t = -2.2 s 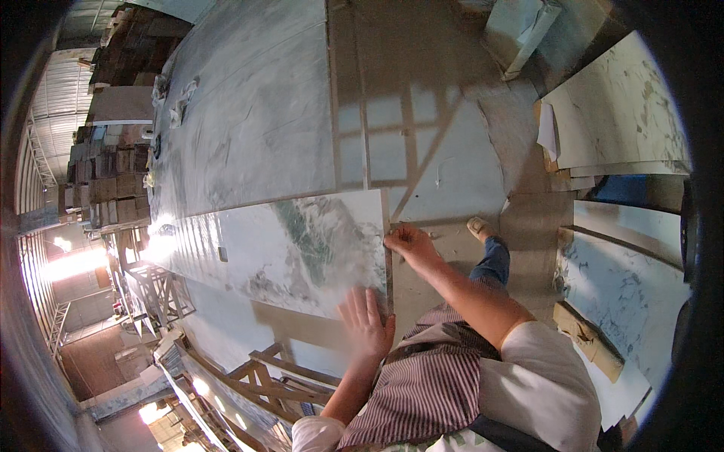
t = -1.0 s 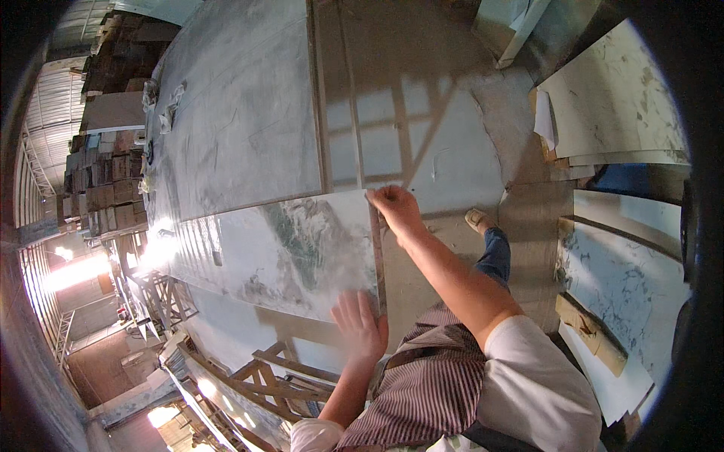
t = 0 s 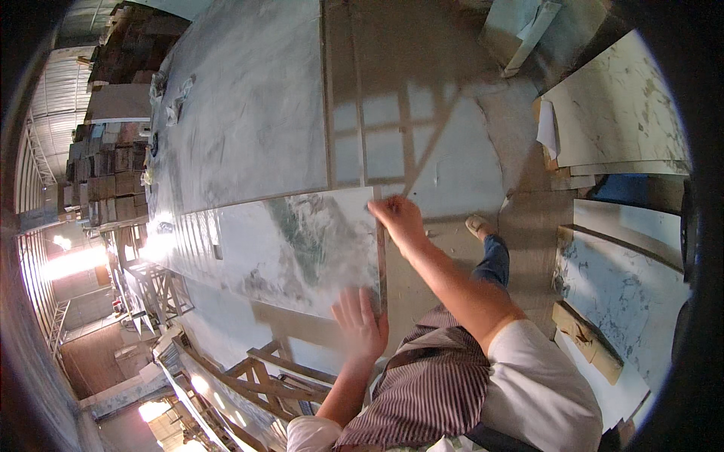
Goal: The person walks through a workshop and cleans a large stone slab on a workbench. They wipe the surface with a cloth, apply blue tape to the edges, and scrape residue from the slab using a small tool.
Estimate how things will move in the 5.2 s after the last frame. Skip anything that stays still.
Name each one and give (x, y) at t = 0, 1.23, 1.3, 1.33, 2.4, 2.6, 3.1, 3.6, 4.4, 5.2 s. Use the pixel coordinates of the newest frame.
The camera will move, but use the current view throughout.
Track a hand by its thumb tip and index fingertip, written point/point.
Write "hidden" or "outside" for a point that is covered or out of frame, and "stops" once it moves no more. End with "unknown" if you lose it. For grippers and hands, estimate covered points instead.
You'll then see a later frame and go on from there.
blue and white sandpaper strip: (371, 206) (501, 199) (496, 198) (497, 195) (254, 208) (254, 209) (256, 203) (253, 204) (294, 317) (298, 313)
left hand: (383, 315)/(359, 290) (444, 178)/(440, 157) (440, 190)/(429, 167) (438, 197)/(423, 172) (249, 267)/(243, 273) (256, 266)/(257, 275) (293, 280)/(275, 284) (290, 286)/(271, 285) (298, 325)/(293, 323) (296, 315)/(299, 310)
right hand: (368, 204)/(380, 213) (504, 205)/(509, 207) (503, 199)/(505, 198) (502, 197)/(504, 193) (271, 226)/(266, 220) (269, 226)/(266, 219) (273, 221)/(271, 212) (271, 219)/(268, 212) (299, 322)/(291, 322) (271, 268)/(260, 263)

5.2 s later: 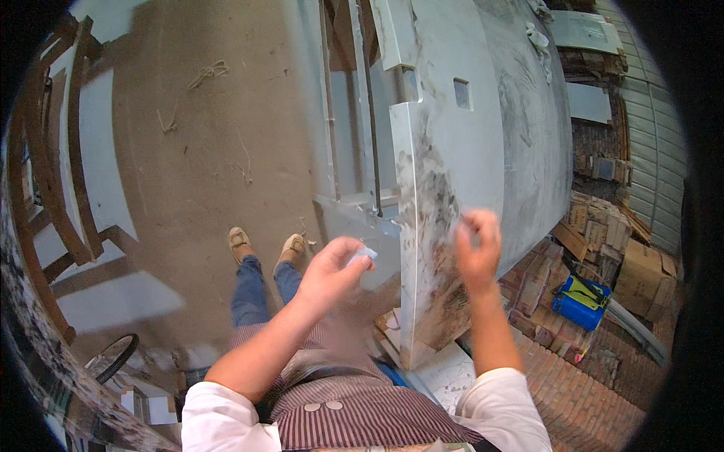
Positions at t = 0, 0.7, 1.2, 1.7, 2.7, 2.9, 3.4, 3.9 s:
blue and white sandpaper strip: (364, 254) (394, 241) (403, 264) (405, 165) (409, 206) (406, 135) (403, 122) (406, 105)
left hand: (366, 256)/(368, 253) (400, 244)/(400, 238) (411, 268)/(401, 262) (408, 169)/(391, 171) (409, 201)/(393, 202) (408, 145)/(391, 150) (405, 128)/(388, 134) (410, 111)/(394, 124)
right hand: (455, 231)/(462, 211) (465, 184)/(475, 160) stops

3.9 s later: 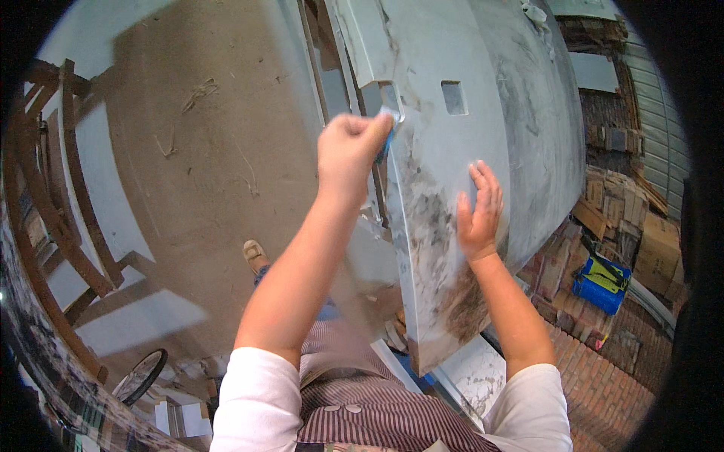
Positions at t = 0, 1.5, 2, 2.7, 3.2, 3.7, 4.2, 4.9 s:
blue and white sandpaper strip: (389, 122) (404, 277) (356, 326) (309, 364) (267, 272) (213, 56) hidden hidden
left hand: (394, 128)/(379, 144) (405, 282)/(389, 282) (360, 329)/(341, 327) (307, 370)/(321, 362) (247, 275)/(255, 264) (185, 71)/(197, 89) outside outside
right hand: (464, 197)/(473, 169) (461, 194)/(473, 167) (364, 153)/(396, 111) (402, 343)/(413, 332) (301, 289)/(290, 267) (241, 22)/(226, 33) (304, 2)/(298, 10) (160, 133)/(165, 143)

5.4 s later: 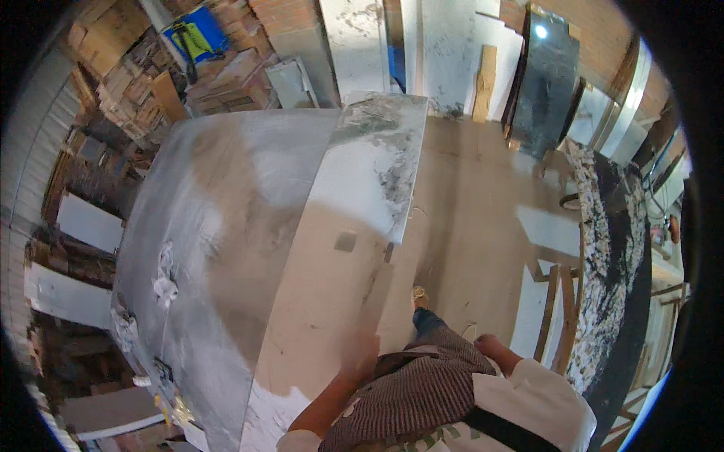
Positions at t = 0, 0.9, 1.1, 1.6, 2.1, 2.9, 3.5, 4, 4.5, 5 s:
thin metal scraper blade: hidden (410, 159) (410, 143) (408, 168) (400, 198) (414, 272) (451, 304) (456, 300) (451, 303) (453, 310)
left hand: (375, 338)/(368, 340) (403, 156)/(403, 147) (405, 143)/(405, 140) (401, 168)/(400, 166) (394, 202)/(391, 200) (371, 248)/(370, 246) (396, 243)/(397, 235) (348, 208)/(349, 200) (427, 264)/(437, 247) (392, 208)/(386, 180)
right hand: (473, 343)/(475, 342) (415, 165)/(416, 168) (414, 144)/(416, 149) (412, 168)/(414, 171) (405, 203)/(408, 205) (425, 267)/(425, 270) (459, 304)/(460, 306) (464, 299)/(466, 302) (460, 303)/(461, 305) (460, 312)/(461, 313)

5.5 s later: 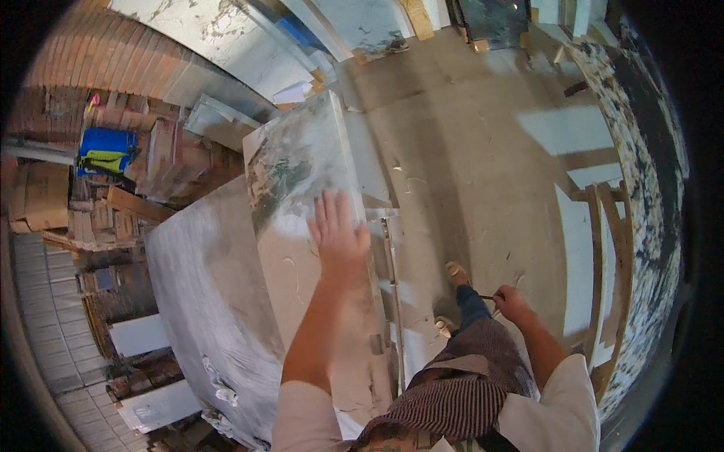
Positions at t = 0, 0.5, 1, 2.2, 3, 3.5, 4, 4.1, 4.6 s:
thin metal scraper blade: (488, 297) (486, 298) (476, 281) (496, 339) (431, 370) (382, 333) (384, 343) (387, 352) (391, 381)
left hand: (363, 227)/(340, 195) (384, 272)/(361, 246) (310, 299)/(300, 286) (399, 345)/(382, 331) (407, 428)/(399, 417) (377, 342)/(373, 337) (375, 353)/(373, 351) (378, 358)/(376, 359) (382, 387)/(381, 389)
right hand: (495, 297)/(497, 298) (493, 297)/(496, 296) (485, 279)/(488, 278) (500, 339)/(502, 336) (441, 373)/(445, 369) (389, 331)/(394, 326) (393, 338)/(396, 337) (393, 351)/(396, 347) (398, 377)/(401, 376)

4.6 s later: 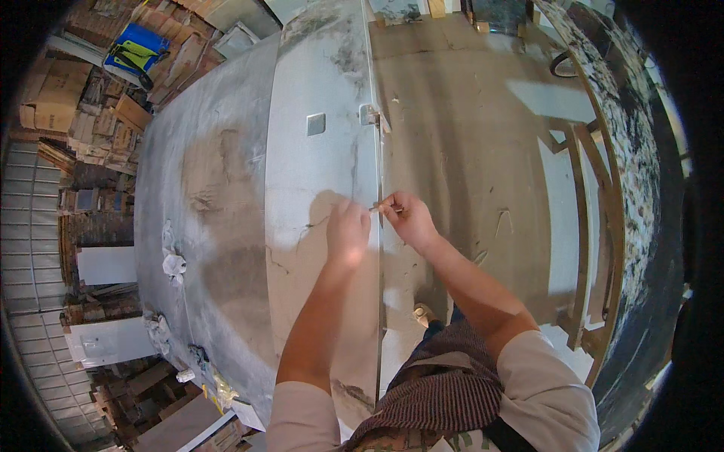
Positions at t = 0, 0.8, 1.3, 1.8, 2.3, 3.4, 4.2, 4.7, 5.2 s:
thin metal scraper blade: (374, 209) (380, 331) (410, 299) (440, 263) (369, 149) (367, 197) (373, 306) (444, 291) (489, 278)
left hand: (364, 213)/(362, 215) (364, 333)/(362, 329) (376, 302)/(355, 276) (366, 174)/(344, 151) (364, 151)/(360, 148) (364, 196)/(358, 197) (366, 312)/(364, 312) (355, 336)/(348, 334) (370, 144)/(336, 124)
right hand: (383, 207)/(386, 208) (386, 338)/(390, 334) (477, 372)/(473, 367) (457, 266)/(457, 268) (384, 153)/(382, 153) (375, 202)/(374, 200) (376, 306)/(377, 301) (411, 330)/(411, 323) (492, 286)/(494, 284)

